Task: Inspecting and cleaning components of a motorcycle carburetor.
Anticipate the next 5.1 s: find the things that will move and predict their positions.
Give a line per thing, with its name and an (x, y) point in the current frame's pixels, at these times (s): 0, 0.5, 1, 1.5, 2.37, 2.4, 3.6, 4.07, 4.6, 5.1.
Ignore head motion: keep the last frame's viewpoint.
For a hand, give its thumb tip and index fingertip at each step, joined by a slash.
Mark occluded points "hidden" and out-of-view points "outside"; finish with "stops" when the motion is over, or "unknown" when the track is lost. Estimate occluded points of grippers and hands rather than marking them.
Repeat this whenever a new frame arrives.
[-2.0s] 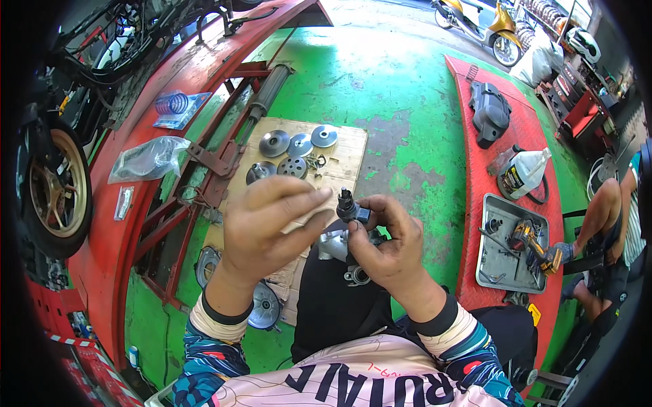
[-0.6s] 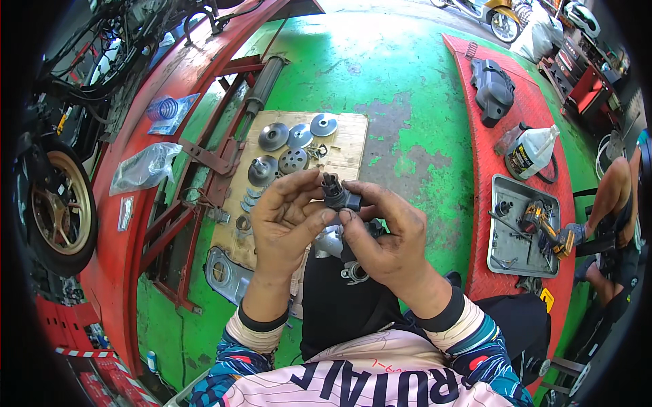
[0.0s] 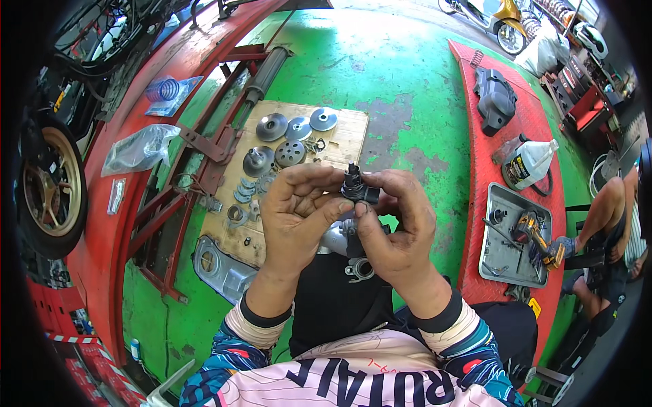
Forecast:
black plastic plunger valve: (354, 186) (361, 185) (365, 183) (376, 184) (371, 193) (372, 193) (498, 187) (470, 197) (395, 200) (368, 202)
silver metal carburetor body: (349, 242) (354, 242) (358, 243) (363, 244) (361, 243) (361, 244) (446, 247) (422, 253) (373, 244) (360, 243)
left hand: (344, 207)/(327, 162) (353, 206)/(346, 183) (360, 210)/(352, 194) (365, 205)/(356, 182) (360, 211)/(360, 181) (362, 211)/(362, 182) (270, 250)/(271, 247) (271, 250)/(271, 246) (344, 189)/(348, 154) (351, 190)/(365, 148)
right hand: (365, 207)/(371, 177) (371, 206)/(377, 184) (376, 206)/(379, 192) (385, 206)/(391, 193) (377, 213)/(388, 187) (379, 213)/(389, 188) (506, 206)/(508, 183) (471, 215)/(490, 197) (400, 217)/(415, 204) (379, 218)/(391, 202)

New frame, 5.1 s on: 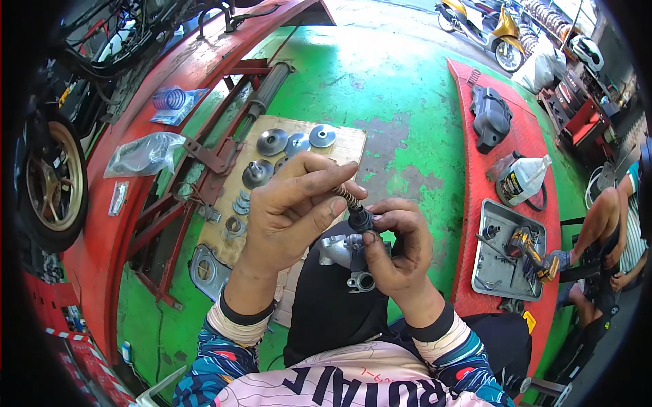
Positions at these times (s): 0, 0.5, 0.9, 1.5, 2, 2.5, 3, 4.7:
black plastic plunger valve: (360, 218) (359, 218) (372, 211) (387, 195) (429, 162) (439, 147) stops
silver metal carburetor body: (350, 256) (348, 256) (353, 252) (370, 250) (413, 241) (424, 229) stops
small thin coil spring: (346, 196) (350, 197) (375, 187) (398, 159) (442, 125) (454, 108) (446, 107) (444, 104)
left hand: (342, 206)/(356, 167) (346, 214)/(346, 144) (366, 276)/(353, 188) (369, 217)/(369, 217) (422, 188)/(423, 168) (435, 167)/(436, 155) stops
right hand: (370, 233)/(381, 218) (366, 234)/(379, 218) (374, 231)/(389, 217) (393, 214)/(410, 199) (440, 186)/(449, 167) (452, 173)/(462, 143) (448, 176)/(455, 142) (445, 172)/(449, 142)

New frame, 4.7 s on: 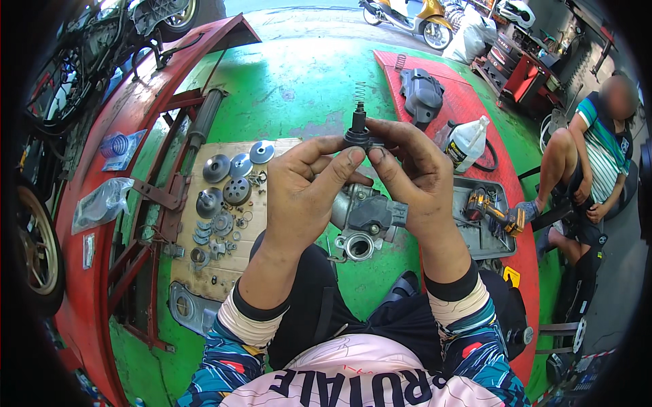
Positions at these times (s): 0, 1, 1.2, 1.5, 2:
black plastic plunger valve: (359, 132) (358, 137) (355, 141) (362, 146) (376, 239)
silver metal carburetor body: (364, 215) (362, 217) (358, 221) (330, 224) (304, 229)
small thin coil spring: (360, 94) (362, 98) (357, 101) (367, 99) (381, 209)
left hand: (358, 154)/(359, 142) (358, 158)/(357, 141) (353, 165)/(352, 146) (321, 175)/(316, 149) (281, 191)/(286, 186)
right hand: (375, 156)/(372, 127) (373, 164)/(375, 137) (370, 165)/(373, 141) (376, 169)/(382, 143) (391, 250)/(391, 234)

